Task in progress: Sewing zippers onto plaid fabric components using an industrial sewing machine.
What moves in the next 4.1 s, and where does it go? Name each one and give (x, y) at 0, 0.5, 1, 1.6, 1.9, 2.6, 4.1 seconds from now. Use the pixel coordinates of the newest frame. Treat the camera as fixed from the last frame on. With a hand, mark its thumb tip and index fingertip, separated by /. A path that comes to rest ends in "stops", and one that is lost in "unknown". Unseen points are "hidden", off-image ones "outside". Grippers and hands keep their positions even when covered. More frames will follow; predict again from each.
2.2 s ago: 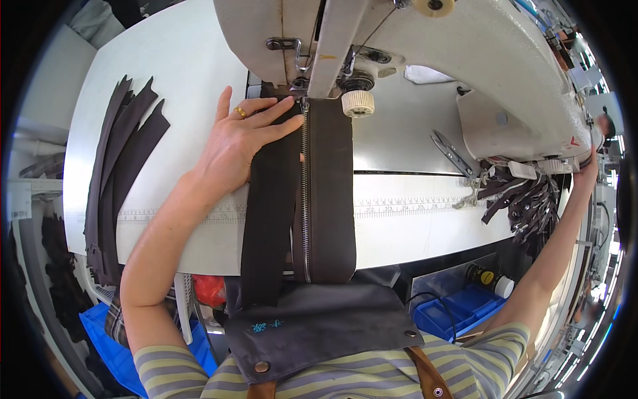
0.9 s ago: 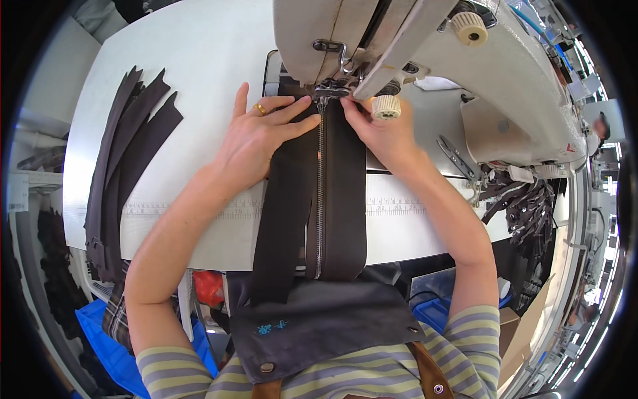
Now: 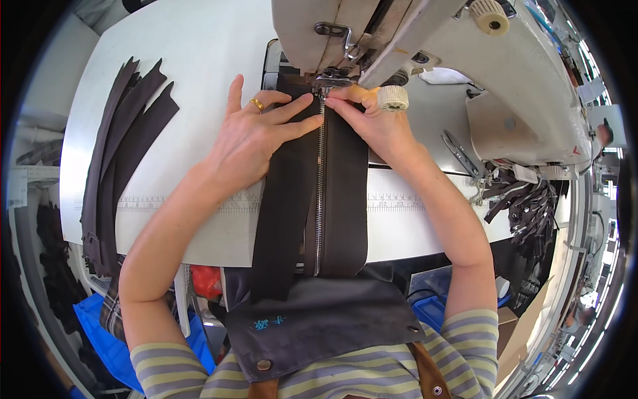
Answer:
dark zipper strip sewn to plaid panel: (318, 185) (319, 185) (319, 181) (318, 184) (318, 184) (315, 201) (317, 212)
left hand: (261, 135)/(316, 118) (254, 134)/(319, 115) (262, 122)/(317, 105) unknown
right hand: (327, 107)/(329, 96) (329, 100)/(332, 90) (333, 94)/(338, 87) (360, 109)/(338, 89) (356, 121)/(329, 97) (349, 283)/(336, 246) (326, 258)/(318, 233)

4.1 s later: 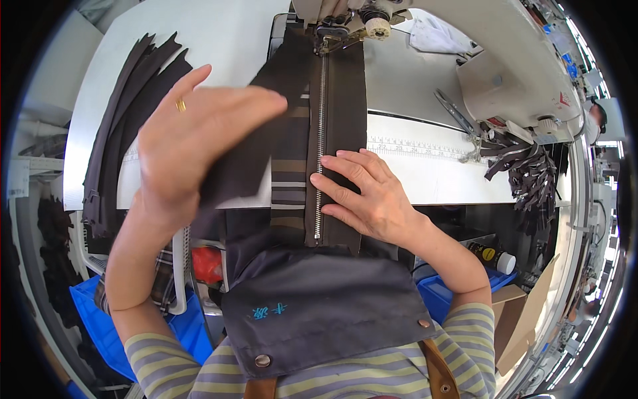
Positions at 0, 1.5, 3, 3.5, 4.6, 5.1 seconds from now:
dark zipper strip sewn to plaid panel: (319, 145) (319, 138) (321, 140) (322, 140) (323, 117) (323, 86)
left hand: (249, 144)/(274, 112) (273, 200)/(309, 186) (306, 93)/(304, 71) (308, 98)/(312, 70) (306, 104)/(312, 77) (303, 101)/(309, 78)
right hand: (329, 209)/(320, 178) (328, 104)/(329, 71) (334, 230)/(316, 205) (334, 227)/(319, 203) (340, 220)/(323, 201) (348, 186)/(324, 160)

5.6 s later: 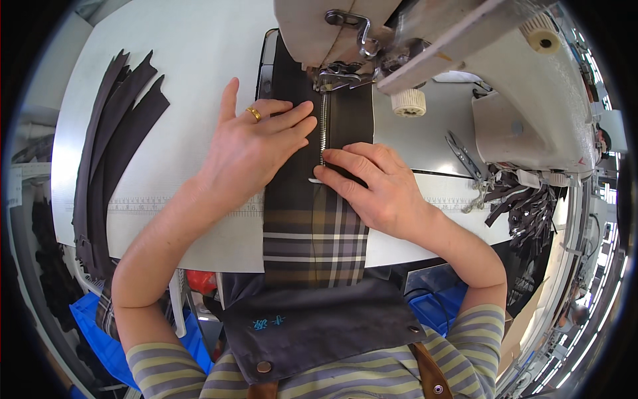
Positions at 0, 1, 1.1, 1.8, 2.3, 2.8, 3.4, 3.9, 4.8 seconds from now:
dark zipper strip sewn to plaid panel: (321, 103) (318, 113) (321, 133) (305, 134) (303, 132) (313, 109) (311, 121) (303, 127) (313, 122)
left hand: (296, 145)/(308, 115) (293, 126)/(305, 102) (292, 128)/(302, 104) (295, 106)/(298, 101) (291, 94)/(290, 87) (303, 91)/(309, 85) (305, 90)/(308, 86) (305, 89)/(308, 87) (290, 106)/(309, 99)
right hand: (346, 191)/(323, 170) (358, 102)/(350, 103) (351, 102)/(342, 105) (312, 104)/(323, 96) (311, 100)/(318, 95) (289, 168)/(283, 150) (314, 192)/(308, 162) (294, 188)/(296, 127) (354, 128)/(325, 104)

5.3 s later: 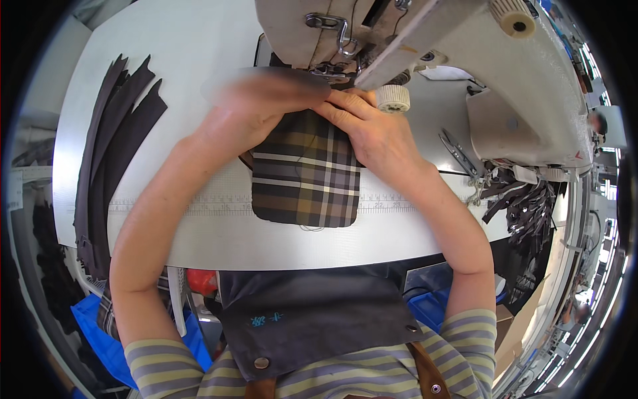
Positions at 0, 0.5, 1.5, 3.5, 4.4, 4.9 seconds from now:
dark zipper strip sewn to plaid panel: (307, 125) (308, 118) (305, 112) (234, 145) (240, 197) (238, 208)
metal thread snips: (457, 153) (457, 153) (457, 153) (453, 166) (327, 170) (396, 185)
left hand: (284, 107)/(302, 102) (278, 98)/(301, 93) (266, 97)/(291, 87) (261, 208)/(264, 201) (251, 280)/(260, 277) (254, 264)/(262, 253)
right hand: (350, 127)/(317, 103) (344, 115)/(322, 97) (396, 125)/(392, 102) (440, 163)/(455, 144) (327, 169)/(326, 150) (333, 255)/(340, 210)

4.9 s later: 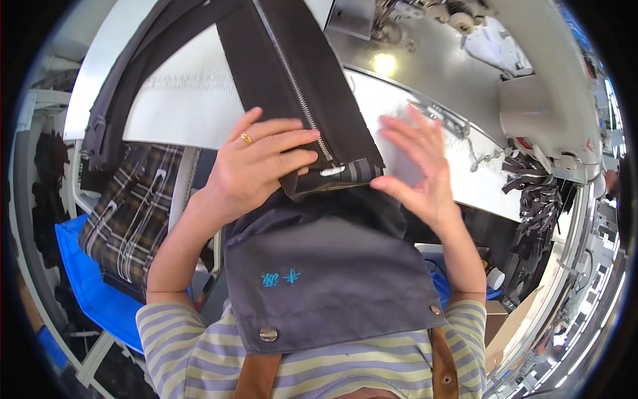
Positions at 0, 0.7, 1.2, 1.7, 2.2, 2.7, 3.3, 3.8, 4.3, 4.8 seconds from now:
dark zipper strip sewn to plaid panel: (297, 95) (290, 36) (294, 38) (297, 40) (288, 42) (288, 43) (293, 53) (315, 135) (95, 300) hidden
plaid panel with open slot: (132, 214) (132, 214) (132, 214) (132, 214) (132, 214) (132, 214) (132, 214) (132, 214) (132, 214) (158, 209)
metal thread snips: (442, 117) (442, 117) (442, 117) (442, 117) (442, 117) (442, 117) (442, 117) (466, 106) (480, 100) (499, 112)
left hand: (292, 163)/(308, 145) (292, 56)/(309, 60) (301, 68)/(315, 71) (321, 83)/(323, 88) (324, 89)/(320, 95) (324, 87)/(324, 99) (314, 90)/(320, 114) (299, 135)/(300, 95) (99, 309)/(88, 309) (174, 152)/(169, 144)
right hand: (372, 176)/(387, 132) (348, 113)/(344, 101) (348, 111)/(342, 104) (345, 118)/(338, 119) (337, 126)/(331, 122) (343, 134)/(337, 128) (355, 147)/(357, 145) (345, 239)/(341, 226) (489, 114)/(489, 102) (500, 126)/(498, 117)

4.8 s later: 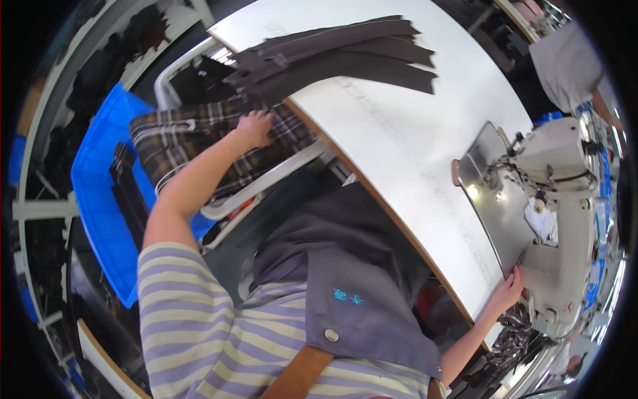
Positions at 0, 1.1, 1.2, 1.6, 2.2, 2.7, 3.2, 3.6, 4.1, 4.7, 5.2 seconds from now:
plaid panel with open slot: (227, 165) (464, 153) (497, 170) (442, 203) (444, 188) (438, 185) (446, 186) (442, 185) (444, 181) (457, 200) (456, 200)
right hand: (512, 274)/(515, 267) (493, 165)/(487, 147) (487, 194)/(483, 181) (436, 245)/(462, 214) (440, 242)/(441, 218) (443, 222)/(452, 201) (465, 207)/(471, 192) (465, 208)/(470, 192) (472, 201)/(473, 186) (480, 217)/(485, 203) (492, 192)/(496, 191)

